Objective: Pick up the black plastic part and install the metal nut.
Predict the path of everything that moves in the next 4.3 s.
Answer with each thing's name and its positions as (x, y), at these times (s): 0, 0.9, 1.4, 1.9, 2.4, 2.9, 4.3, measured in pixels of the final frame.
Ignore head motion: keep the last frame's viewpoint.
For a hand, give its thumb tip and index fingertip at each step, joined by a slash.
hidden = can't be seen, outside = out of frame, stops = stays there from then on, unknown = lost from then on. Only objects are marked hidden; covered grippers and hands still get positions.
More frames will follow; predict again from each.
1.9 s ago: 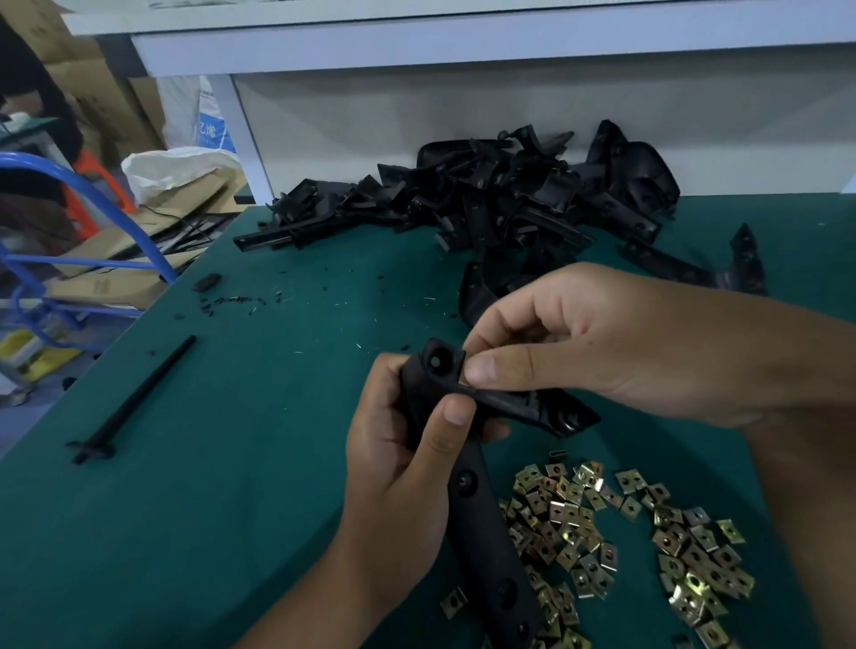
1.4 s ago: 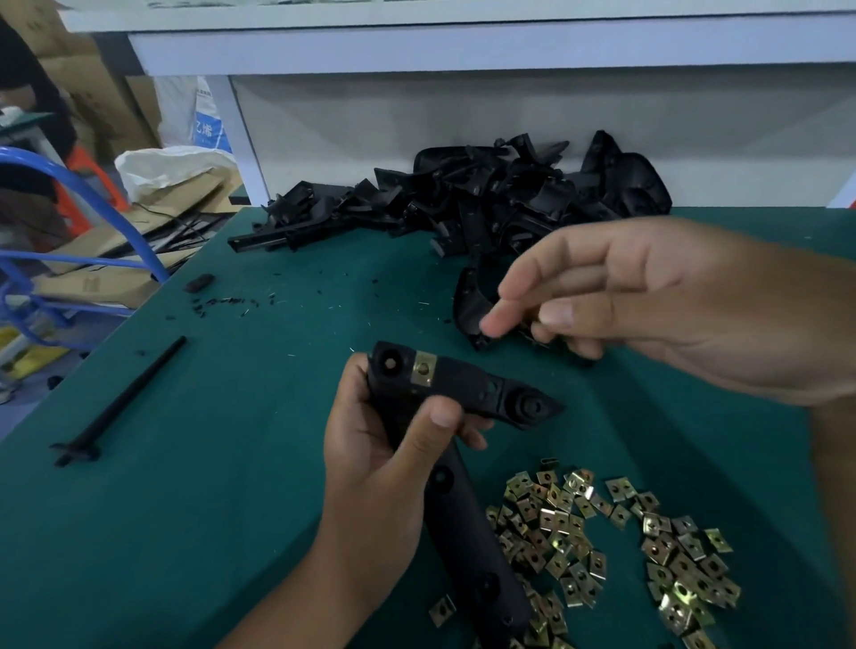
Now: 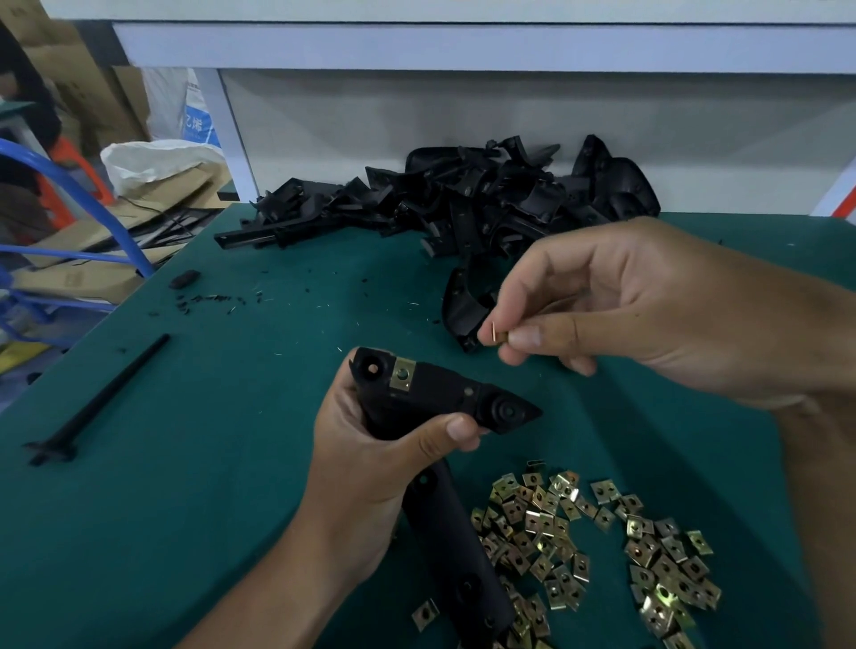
black L-shaped plastic part: (428, 482) (428, 478) (429, 481) (429, 483) (422, 476) (455, 426) hidden
brass clip nut: (403, 375) (400, 373) (404, 377) (405, 377) (397, 370) (409, 342) hidden
brass clip nut: (500, 335) (496, 342) (476, 366) (475, 376) (462, 392) (476, 340) hidden
left hand: (480, 411)/(438, 395) (475, 415)/(433, 391) (479, 418)/(426, 387) (484, 419)/(423, 388) (475, 412)/(417, 373) (406, 358)/(419, 348) (607, 355)/(585, 337)
right hand: (520, 344)/(499, 335) (497, 330)/(475, 343) (471, 358)/(460, 352) (471, 368)/(458, 362) (447, 389)/(446, 365) (522, 353)/(499, 330) outside

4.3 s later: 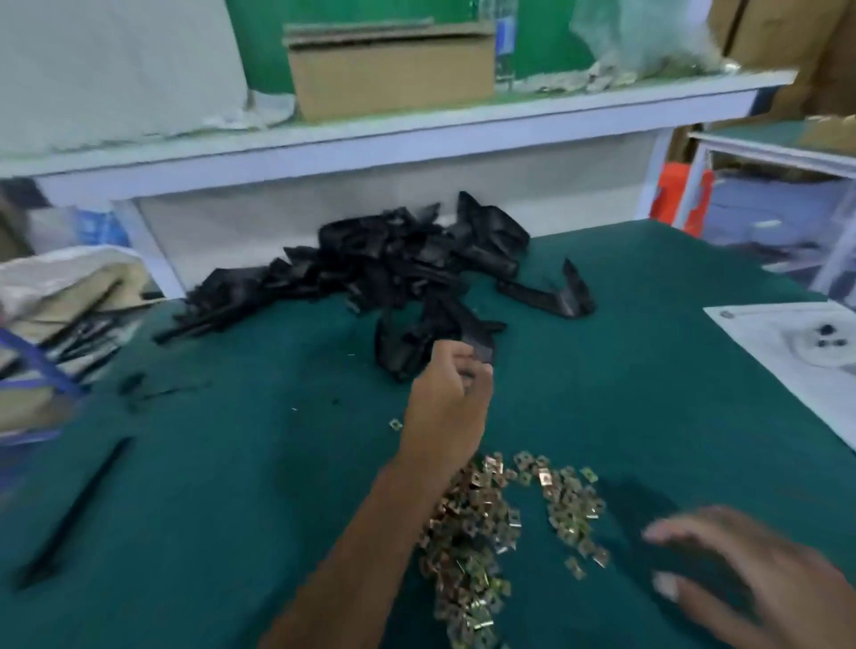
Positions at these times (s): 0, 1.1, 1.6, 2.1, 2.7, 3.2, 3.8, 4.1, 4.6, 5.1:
black L-shaped plastic part: (399, 351) (349, 356) (355, 441) (362, 449) (388, 446) (391, 448) (393, 450) (400, 453) (411, 463) (409, 463)
brass clip nut: hidden (442, 316) (435, 390) (418, 374) (390, 345) (398, 340) (403, 347) (401, 350) (404, 371) (398, 374)
left hand: (490, 357)/(475, 349) (314, 338)/(341, 348) (316, 383)/(364, 400) (319, 382)/(386, 406) (373, 385)/(396, 408) (378, 390)/(407, 410) (377, 391)/(405, 416) (379, 390)/(404, 407) (400, 397)/(411, 397) (396, 398)/(408, 397)
right hand: (655, 576)/(641, 539) (448, 318)/(425, 316) (426, 384)/(423, 399) (431, 380)/(435, 372) (396, 344)/(384, 342) (403, 340)/(384, 338) (401, 336)/(405, 355) (404, 347)/(395, 360) (405, 362)/(400, 365) (398, 373)/(394, 375)

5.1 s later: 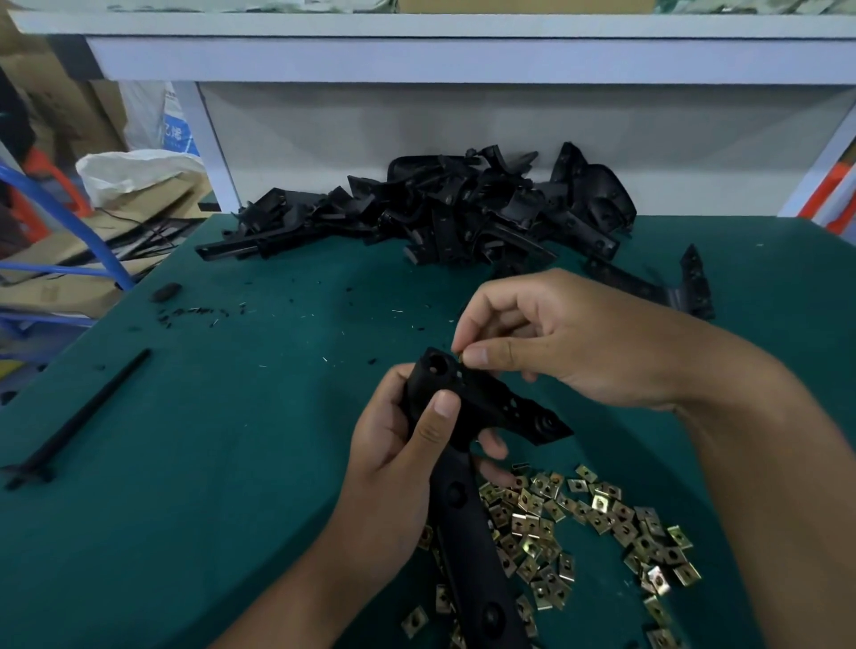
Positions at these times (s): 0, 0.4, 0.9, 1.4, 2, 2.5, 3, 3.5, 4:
black L-shaped plastic part: (453, 482) (452, 481) (456, 487) (447, 477) (449, 472) (445, 473) (457, 468) (453, 451) (434, 448)
brass clip nut: (461, 357) (464, 354) (476, 363) (451, 369) (450, 371) (448, 373) (446, 375) (428, 369) (417, 359)
left hand: (452, 390)/(466, 389) (451, 389)/(466, 387) (460, 393)/(474, 392) (442, 383)/(454, 389) (438, 384)/(443, 388) (416, 383)/(416, 383) (464, 391)/(467, 386) (450, 386)/(441, 347) (438, 375)/(446, 378)
right hand: (462, 355)/(456, 358) (467, 343)/(460, 345) (481, 359)/(476, 358) (449, 356)/(455, 365) (445, 380)/(444, 398) (410, 381)/(411, 407) (489, 455)/(489, 437) (489, 439)/(486, 435) (503, 356)/(489, 341)

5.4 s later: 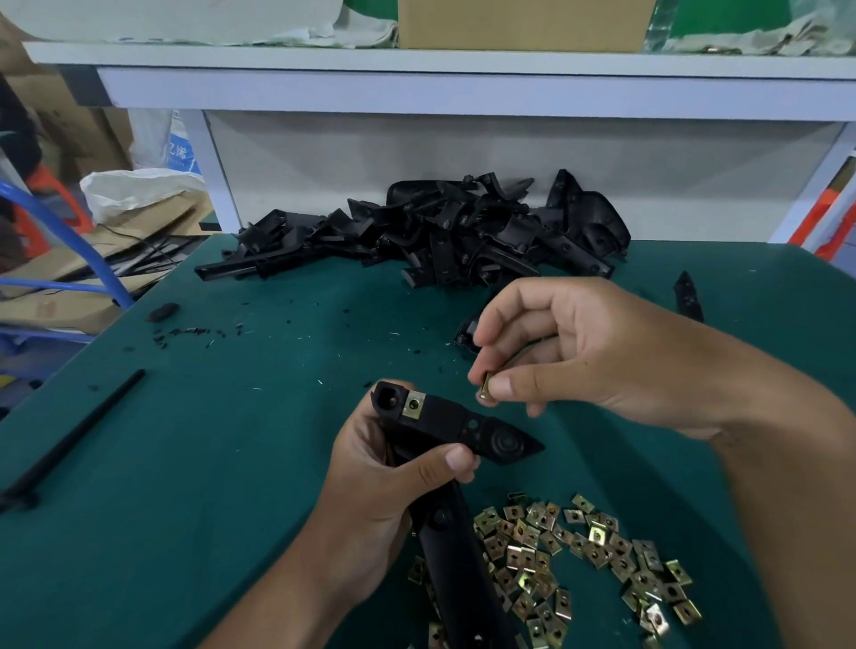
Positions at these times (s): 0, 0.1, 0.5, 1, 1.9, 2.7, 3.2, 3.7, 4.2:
black L-shaped plastic part: (440, 508) (440, 510) (436, 512) (436, 509) (429, 499) outside hidden hidden hidden
brass clip nut: (413, 404) (414, 404) (415, 403) (416, 400) (405, 391) outside hidden hidden hidden
brass clip nut: (486, 392) (483, 396) (479, 409) (477, 407) (464, 410) outside hidden hidden hidden
black L-shaped plastic part: (513, 329) (513, 329) (513, 329) (513, 329) (513, 329) (513, 329) (513, 329) (513, 329) (547, 340)
left hand: (481, 462)/(438, 424) (485, 465)/(440, 422) (486, 462)/(445, 422) (483, 450)/(447, 424) (463, 435)/(437, 408) outside unknown
right hand: (490, 391)/(480, 349) (485, 396)/(473, 356) (477, 399)/(469, 359) (472, 397)/(476, 358) (463, 404)/(458, 389) unknown

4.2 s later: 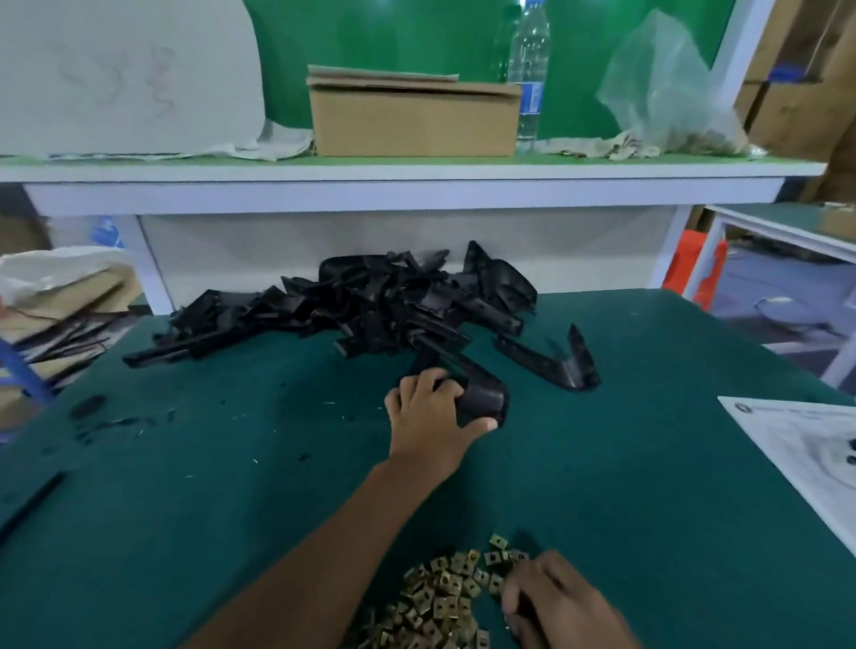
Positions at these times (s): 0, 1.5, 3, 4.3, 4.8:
black L-shaped plastic part: (475, 391) (384, 499) (401, 506) stops
brass clip nut: hidden hidden (364, 459) (363, 467) (365, 477)
left hand: (493, 415)/(460, 392) (365, 473)/(371, 446) (359, 498)/(370, 482) (365, 503)/(374, 495) (364, 505)/(372, 493)
right hand: (505, 577)/(494, 580) (410, 418)/(402, 427) (371, 464)/(352, 440) (359, 469)/(351, 447) (352, 466)/(351, 451)

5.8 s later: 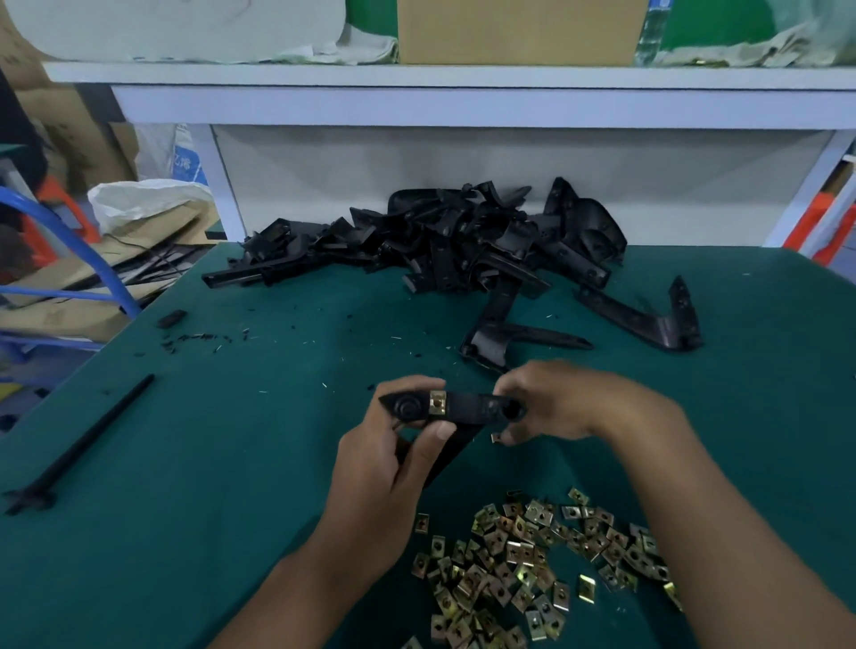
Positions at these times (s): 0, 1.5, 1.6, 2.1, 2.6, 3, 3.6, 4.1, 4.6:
black L-shaped plastic part: (457, 428) (433, 431) (441, 426) (435, 420) (436, 422) (437, 421) (432, 417) (415, 402) (403, 387)
brass clip nut: (437, 403) (419, 413) (416, 408) (411, 402) (414, 403) (415, 402) (410, 400) (392, 386) (370, 375)
brass clip nut: hidden (473, 354) (473, 353) (467, 384) (469, 386) (471, 385) (467, 394) (444, 378) (422, 362)
left hand: (451, 426)/(449, 393) (464, 434)/(454, 419) (459, 429)/(453, 414) (455, 419)/(446, 405) (455, 421)/(450, 411) (456, 421)/(448, 409) (449, 418)/(439, 411) (426, 402)/(413, 398) (408, 383)/(398, 381)
right hand: (499, 446)/(499, 426) (475, 353)/(471, 360) (477, 353)/(469, 354) (472, 382)/(461, 365) (466, 380)/(461, 371) (464, 376)/(462, 369) (455, 387)/(457, 383) (433, 378)/(442, 378) (415, 375)/(424, 369)

